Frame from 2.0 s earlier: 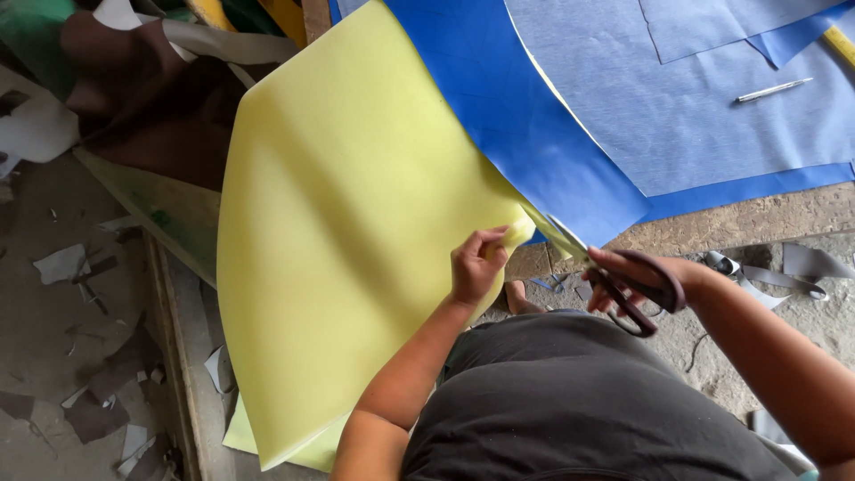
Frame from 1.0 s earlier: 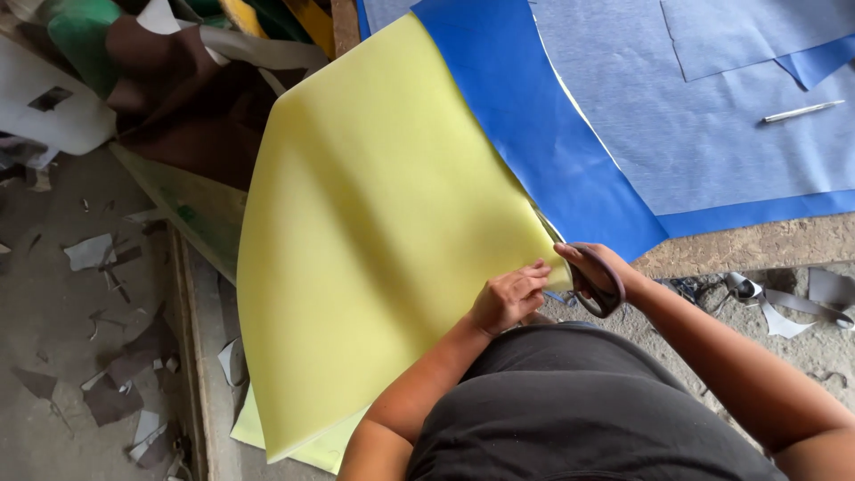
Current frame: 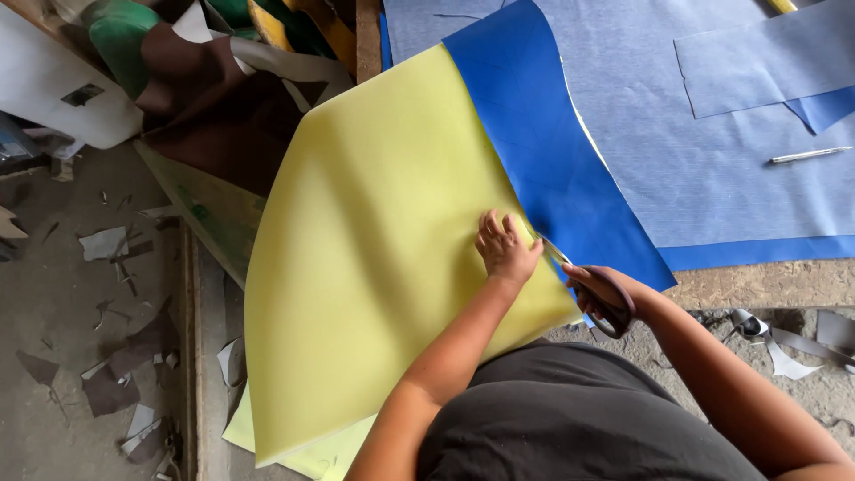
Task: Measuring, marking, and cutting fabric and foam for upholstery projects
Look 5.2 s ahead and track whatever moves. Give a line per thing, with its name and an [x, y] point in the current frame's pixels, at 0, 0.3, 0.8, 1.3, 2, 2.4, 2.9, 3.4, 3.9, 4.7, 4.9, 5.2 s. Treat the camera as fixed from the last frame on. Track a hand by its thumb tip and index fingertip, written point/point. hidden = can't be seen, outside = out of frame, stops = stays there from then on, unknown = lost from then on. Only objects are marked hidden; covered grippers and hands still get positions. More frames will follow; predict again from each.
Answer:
large scissors with maroon handles: [585, 285] [597, 289] [547, 259] [541, 249] [533, 206] [546, 215] [540, 214] [528, 197] [510, 149] [551, 164] [524, 156] [494, 125]
large folded yellow foam sheet: [385, 254] [385, 249] [387, 247] [382, 252] [384, 242] [387, 257] [381, 259] [379, 260] [365, 257] [375, 255] [372, 253] [365, 252]
left hand: [536, 242]/[510, 217] [525, 248]/[505, 206] [508, 244]/[505, 209] [506, 243]/[508, 210] [504, 243]/[509, 213] [513, 180]/[481, 155] [477, 183]/[474, 146] [480, 181]/[477, 143] [469, 180]/[474, 140] [471, 131]/[448, 84] [451, 124]/[446, 83] [452, 119]/[449, 76]
right hand: [562, 266]/[569, 292] [572, 278]/[580, 300] [523, 243]/[534, 271] [520, 230]/[532, 268] [510, 186]/[519, 214] [525, 189]/[532, 219] [517, 196]/[523, 225] [505, 174]/[513, 201] [483, 132]/[498, 148] [525, 154]/[531, 178] [504, 139]/[507, 167] [471, 106]/[485, 146]

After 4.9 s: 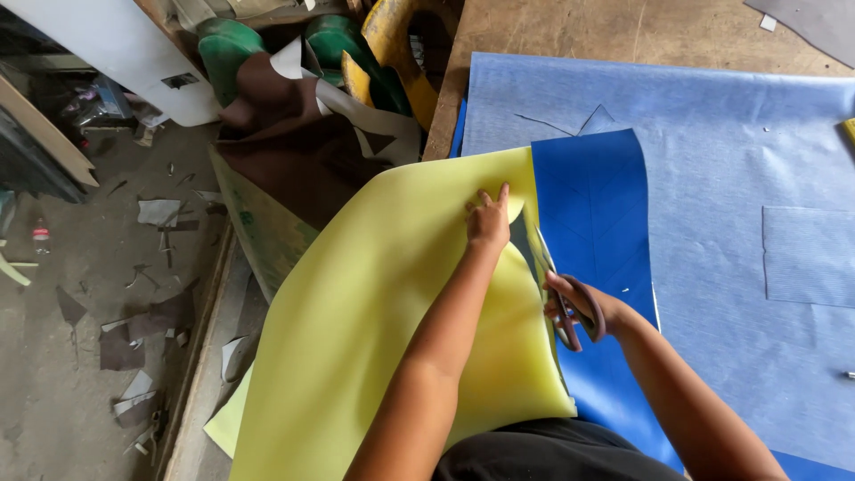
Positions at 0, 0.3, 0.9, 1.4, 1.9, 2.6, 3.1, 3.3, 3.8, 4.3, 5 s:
large scissors with maroon handles: [564, 291] [541, 249] [541, 244] [544, 207] [674, 312] outside outside outside outside outside outside
large folded yellow foam sheet: [387, 321] [380, 323] [382, 320] [386, 327] [352, 283] [404, 258] stops
blue vinyl strip: [601, 274] [601, 274] [601, 274] [601, 274] [601, 274] [606, 282] [788, 234] [753, 322] [819, 419] [854, 443] [834, 445]
yellow foam strip: hidden hidden hidden hidden [546, 310] [564, 316] outside hidden hidden hidden hidden
left hand: [500, 224]/[505, 184] [501, 227]/[509, 186] [499, 228]/[510, 187] [503, 239]/[518, 195] [356, 133]/[340, 91] [600, 201]/[574, 191] outside outside outside outside outside
right hand: [547, 271]/[543, 293] [523, 226]/[527, 264] [523, 222]/[532, 242] [520, 183]/[529, 213] [651, 288]/[646, 311] outside outside outside outside outside outside

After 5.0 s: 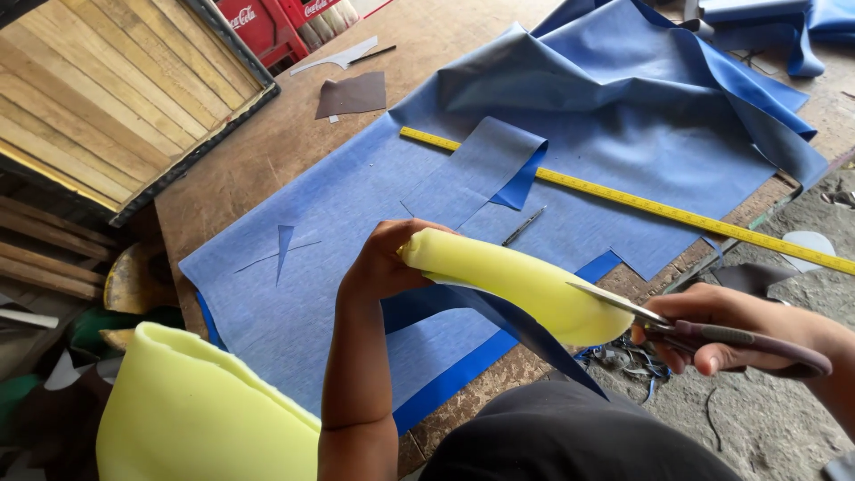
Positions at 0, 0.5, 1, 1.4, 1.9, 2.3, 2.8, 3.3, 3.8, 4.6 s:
large scissors with maroon handles: [695, 335] [660, 329] [629, 336] [603, 330] [561, 339] [557, 344] [604, 276] [686, 149] [629, 238] [630, 235]
blue vinyl strip: [468, 305] [472, 313] [448, 323] [437, 331] [422, 339] [440, 346] [490, 322] [384, 181] [491, 313] [490, 321]
yellow foam strip: hidden hidden hidden hidden hidden [461, 343] [524, 294] [328, 232] [487, 329] [486, 326]
yellow foam strip: hidden hidden hidden hidden hidden [628, 294] [607, 243] hidden hidden hidden
left hand: [450, 279]/[452, 239] [453, 292]/[455, 253] [441, 305]/[443, 262] [432, 313]/[436, 270] [421, 324]/[429, 279] [437, 328]/[449, 284] [475, 300]/[484, 249] [296, 132]/[215, 118] [377, 341]/[334, 353] [351, 336]/[357, 342]
right hand: [701, 366]/[632, 351] [671, 355]/[635, 354] [681, 371]/[598, 358] [624, 353]/[602, 366] [589, 362]/[543, 313] [588, 370]/[539, 317] [643, 292]/[580, 263] [668, 127]/[658, 116] [618, 246]/[625, 228] [575, 293]/[578, 277]

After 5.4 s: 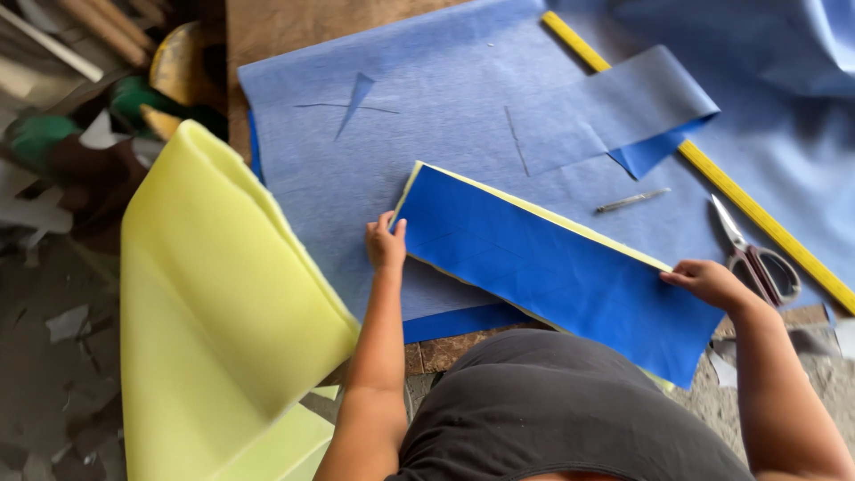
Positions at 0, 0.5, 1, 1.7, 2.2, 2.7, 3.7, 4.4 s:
blue vinyl strip: [548, 267] [549, 269] [568, 257] [475, 53] stops
blue vinyl strip: [625, 114] [625, 114] [625, 114] [625, 114] [668, 60] [637, 122] [588, 223] [600, 216]
yellow foam strip: [548, 263] [549, 266] [565, 265] [476, 62] stops
yellow foam strip: hidden hidden hidden [552, 280] [548, 261] [493, 130] [533, 227] [533, 227]
left hand: [404, 219]/[392, 209] [395, 208]/[394, 207] [404, 189]/[395, 180] [375, 158]/[363, 153] [393, 224]/[392, 222] [510, 189]/[496, 138] [487, 236]/[442, 210] [489, 208]/[466, 172]
right hand: [660, 277]/[667, 285] [658, 296]/[676, 280] [715, 282]/[712, 266] [699, 114]/[695, 125] [749, 36]/[741, 31] unknown

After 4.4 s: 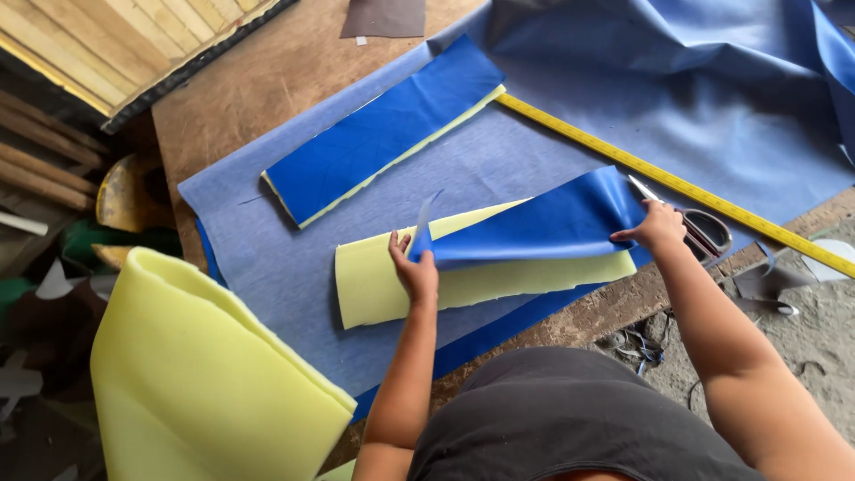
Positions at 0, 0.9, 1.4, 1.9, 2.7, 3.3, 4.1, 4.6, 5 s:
blue vinyl strip: [534, 230] [542, 183] [551, 132] [507, 221] [501, 248] [485, 255] [478, 237] [478, 255] [481, 252]
left hand: [430, 253]/[398, 228] [491, 208]/[405, 124] [591, 111]/[534, 59] [324, 214]/[322, 222] [343, 276]/[343, 283] [352, 278]/[337, 282] [333, 307]/[333, 304] [342, 321]/[323, 322] [349, 323]/[338, 329]

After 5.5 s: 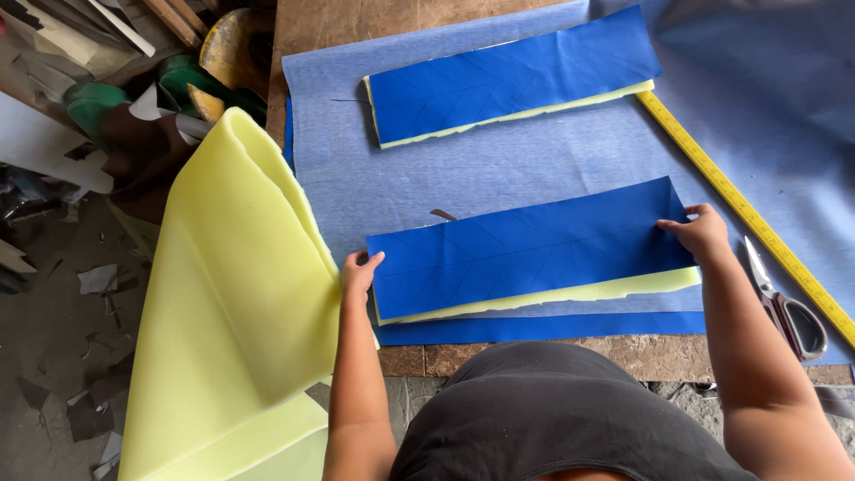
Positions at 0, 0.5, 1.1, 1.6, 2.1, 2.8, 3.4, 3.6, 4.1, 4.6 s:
large scissors with maroon handles: [782, 305] [782, 305] [782, 305] [782, 305] [777, 295] [641, 372] [629, 448] [620, 447] [624, 434] [621, 413]
blue vinyl strip: [532, 254] [535, 250] [534, 247] [551, 208] [560, 216] [569, 225] [564, 224] [567, 225] stops
yellow foam strip: [534, 267] [534, 267] [537, 260] [559, 211] [568, 219] [579, 228] [575, 226] [579, 228] stops
left hand: [381, 253]/[367, 254] [373, 245]/[374, 256] [374, 245]/[374, 257] [479, 326]/[463, 313] [514, 287]/[506, 279] [546, 318]/[538, 296] [541, 336]/[529, 306] stops
right hand: [657, 220]/[685, 210] [664, 216]/[678, 220] [670, 197]/[684, 199] [697, 180]/[714, 164] [762, 297]/[781, 296] [635, 348]/[619, 354] [609, 436]/[602, 444] [604, 428]/[592, 437] [611, 411]/[598, 425] [610, 387]/[599, 406]

